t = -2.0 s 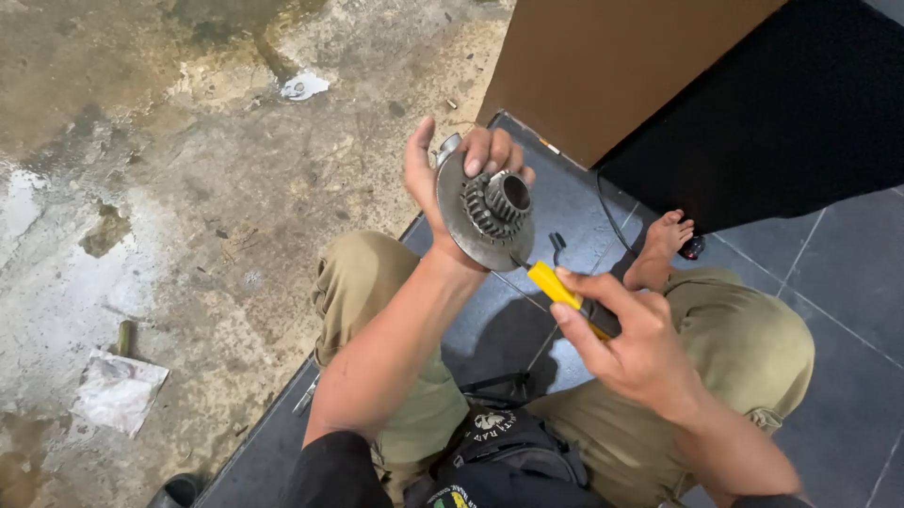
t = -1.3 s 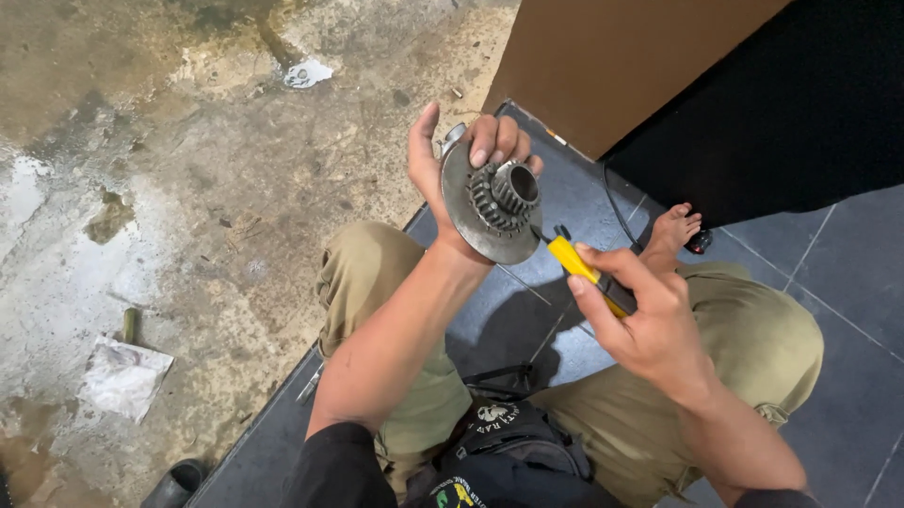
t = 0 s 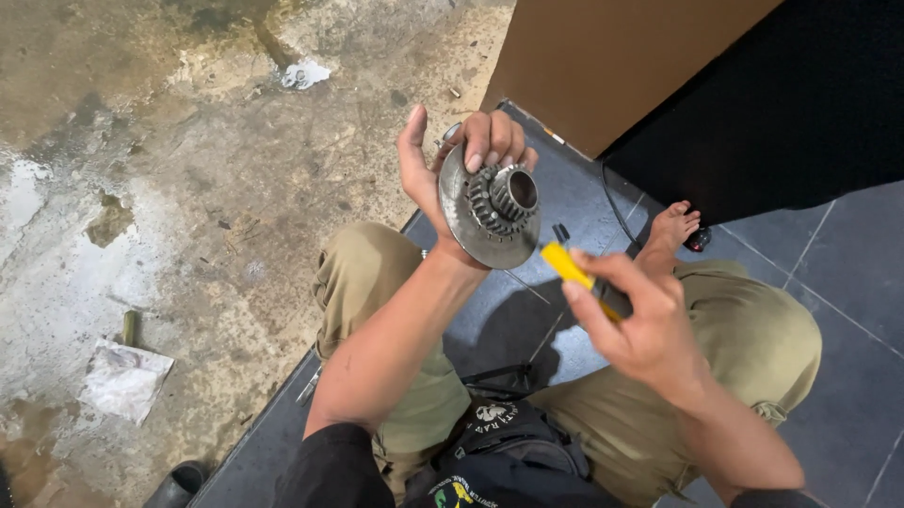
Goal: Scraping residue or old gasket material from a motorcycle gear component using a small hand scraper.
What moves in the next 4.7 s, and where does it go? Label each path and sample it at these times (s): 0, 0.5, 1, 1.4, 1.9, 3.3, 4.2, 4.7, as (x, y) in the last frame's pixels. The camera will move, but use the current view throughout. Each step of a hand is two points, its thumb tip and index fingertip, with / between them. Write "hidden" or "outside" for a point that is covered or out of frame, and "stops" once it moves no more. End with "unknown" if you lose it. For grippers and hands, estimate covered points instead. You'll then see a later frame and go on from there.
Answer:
left hand: (414, 113)/(463, 171) (414, 111)/(464, 168) (422, 115)/(466, 171) (419, 111)/(465, 169) (413, 112)/(465, 169) (414, 117)/(469, 174) (393, 140)/(468, 186) (394, 194)/(468, 209)
right hand: (559, 284)/(568, 268) (555, 298)/(564, 279) (560, 289)/(568, 271) (565, 275)/(575, 259) (564, 291)/(570, 273) (577, 269)/(581, 253) (568, 288)/(572, 274) (568, 283)/(574, 268)

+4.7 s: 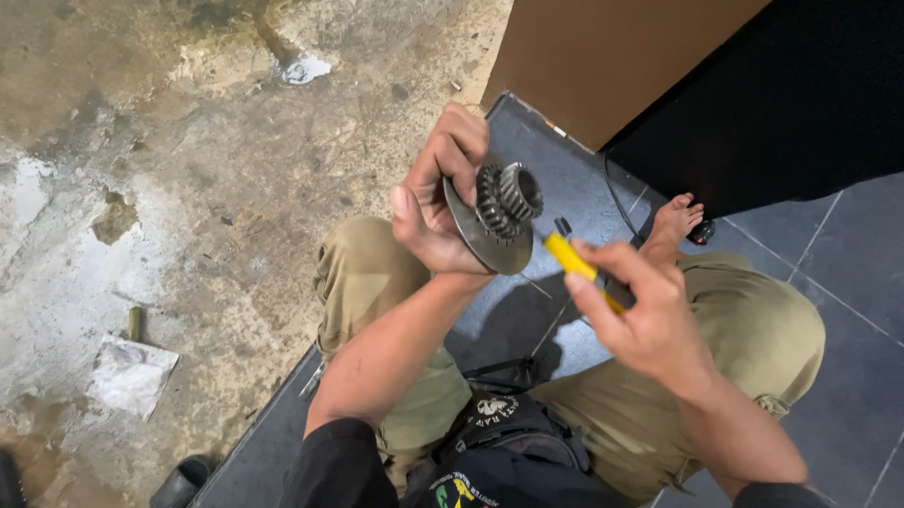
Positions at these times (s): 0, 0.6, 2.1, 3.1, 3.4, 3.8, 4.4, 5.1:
metal clutch gear with disc: (493, 212) (491, 219) (493, 232) (539, 248) (545, 252) (552, 254) (563, 243) (512, 195)
yellow and black scraper knife: (583, 270) (579, 301) (580, 288) (618, 252) (610, 252) (613, 250) (625, 253) (599, 271)
left hand: (391, 189)/(466, 204) (397, 228)/(470, 217) (440, 331)/(485, 257) (451, 194)/(511, 227) (468, 171)/(526, 227) (483, 169)/(533, 227) (542, 163)/(622, 178) (462, 122)/(558, 109)
right hand: (567, 278)/(574, 263) (569, 312)/(566, 290) (570, 294)/(564, 281) (578, 272)/(594, 216) (574, 268)/(590, 213) (571, 267)/(585, 223) (581, 263)/(597, 208) (588, 280)/(587, 245)

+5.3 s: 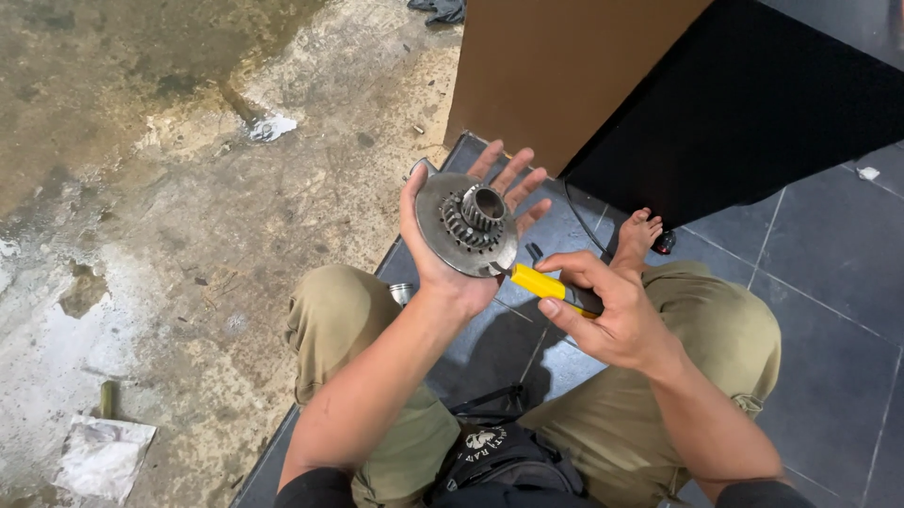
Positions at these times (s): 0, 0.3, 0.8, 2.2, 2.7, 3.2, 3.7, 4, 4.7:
metal clutch gear with disc: (468, 223) (471, 223) (477, 230) (472, 224) (482, 228) (488, 234) stops
left hand: (413, 164)/(498, 141) (418, 164)/(501, 142) (423, 169)/(510, 147) (411, 165)/(504, 138) (422, 168)/(513, 145) (426, 178)/(519, 150) (421, 182)/(505, 150) (419, 180)/(507, 154) (425, 180)/(517, 159)
right hand: (545, 298)/(539, 267) (542, 307)/(539, 275) (542, 310)/(545, 289) (546, 315)/(548, 284) (553, 321)/(550, 291) (550, 321)/(551, 294) (544, 317)/(548, 289) (548, 315)/(551, 283) (553, 316)/(547, 289)

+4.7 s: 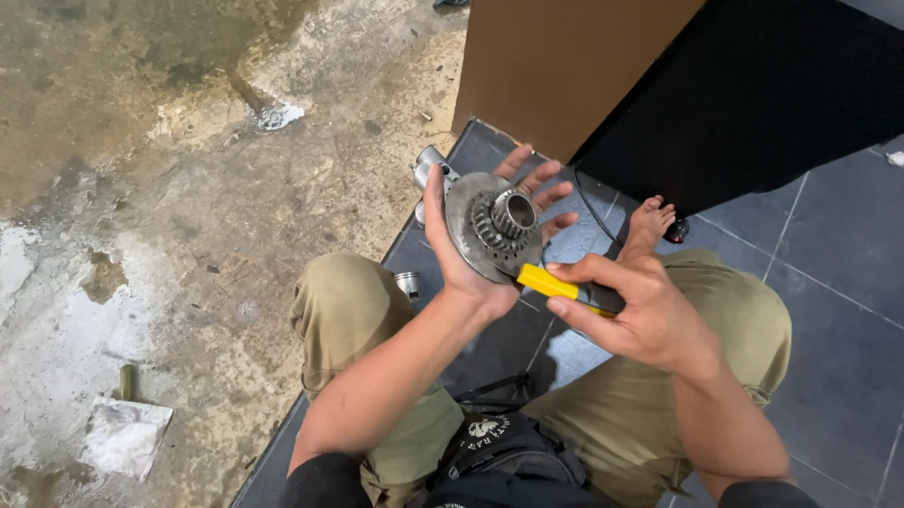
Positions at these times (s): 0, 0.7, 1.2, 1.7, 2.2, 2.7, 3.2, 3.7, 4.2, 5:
metal clutch gear with disc: (494, 226) (500, 229) (499, 227) (499, 228) (498, 229) (502, 228) (505, 230) (502, 228) (488, 218) (481, 212)
left hand: (431, 168)/(526, 146) (438, 167)/(535, 148) (438, 166)/(532, 148) (438, 168)/(533, 150) (438, 170)/(532, 150) (440, 167)/(535, 152) (446, 169)/(539, 153) (443, 169)/(534, 149) (423, 163)/(515, 134) (413, 157)/(509, 126)

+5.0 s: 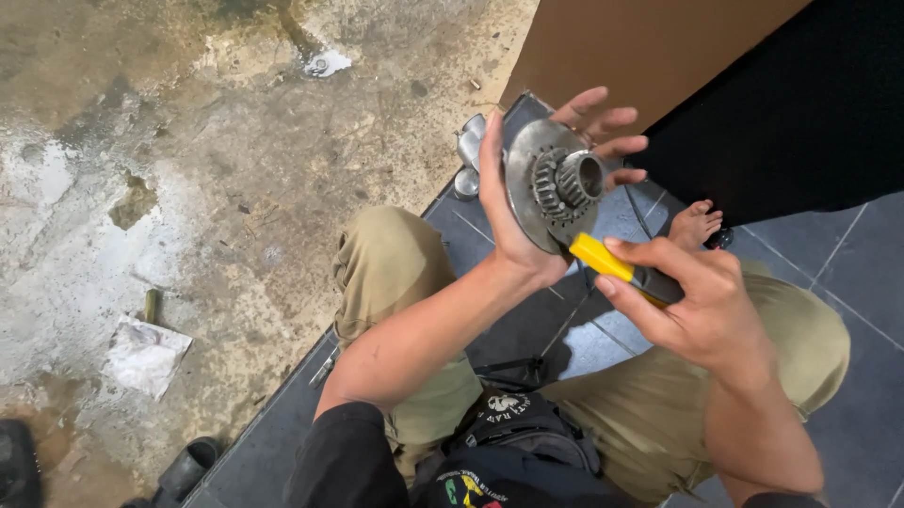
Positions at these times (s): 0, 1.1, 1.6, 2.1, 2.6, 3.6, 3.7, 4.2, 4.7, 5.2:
metal clutch gear with disc: (554, 183) (530, 178) (540, 181) (545, 182) (547, 180) (532, 177) (529, 175) (519, 172) stops
yellow and black scraper knife: (621, 268) (598, 256) (586, 249) (595, 257) (602, 260) (631, 246) (623, 256) (608, 262) stops
left hand: (490, 115)/(604, 93) (462, 124)/(562, 75) (480, 120)/(584, 81) (480, 127)/(582, 87) (481, 126)/(581, 84) (465, 113)/(576, 78) (459, 115)/(569, 72) (446, 121)/(550, 68) (442, 126)/(538, 69) (441, 146)/(535, 85)
right hand: (609, 287)/(620, 251) (587, 274)/(594, 238) (575, 267)/(587, 230) (582, 274)/(592, 240) (588, 278)/(600, 243) (619, 262)/(634, 227) (610, 271)/(624, 239) (599, 273)/(611, 245) stops

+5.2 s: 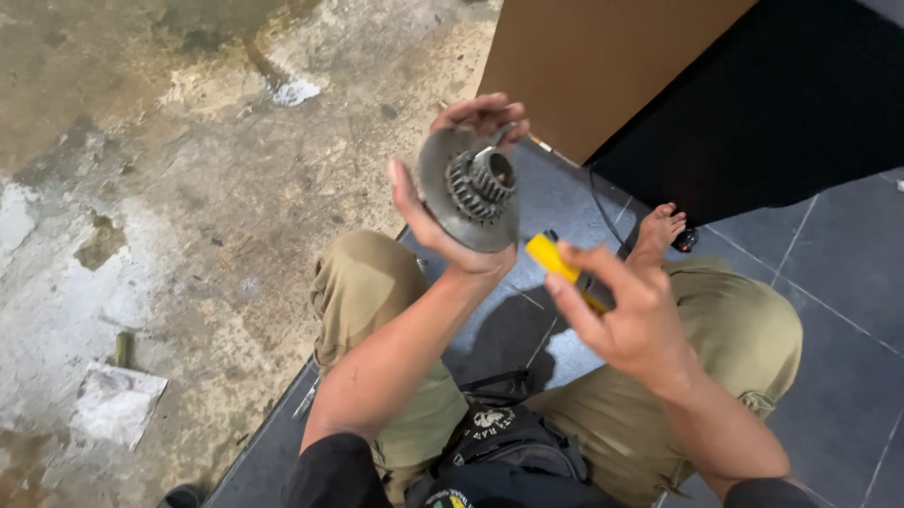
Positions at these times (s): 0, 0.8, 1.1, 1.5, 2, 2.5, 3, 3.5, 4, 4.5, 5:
metal clutch gear with disc: (469, 189) (463, 194) (463, 195) (464, 195) (463, 192) (467, 200) (500, 210) (536, 197) (540, 194) (501, 172) (504, 173)
yellow and black scraper knife: (566, 270) (563, 286) (558, 291) (564, 284) (563, 282) (613, 248) (575, 238) (608, 217) (615, 213) (591, 235) (588, 252)
left hand: (394, 168)/(477, 107) (388, 196)/(451, 121) (384, 198)/(448, 121) (386, 201)/(448, 121) (387, 197)/(446, 120) (377, 176)/(450, 156) (439, 179)/(490, 153) (470, 146)/(563, 107) (479, 145)/(569, 115) (432, 131)/(521, 90) (440, 132)/(522, 95)
right hand: (556, 283)/(566, 253) (554, 300)/(562, 274) (551, 301)/(562, 272) (554, 299)/(562, 278) (553, 296)/(557, 272) (608, 261)/(612, 221) (554, 249)/(552, 256) (587, 234)/(582, 230) (593, 224)/(587, 220) (587, 252)/(585, 206) (583, 267)/(586, 228)

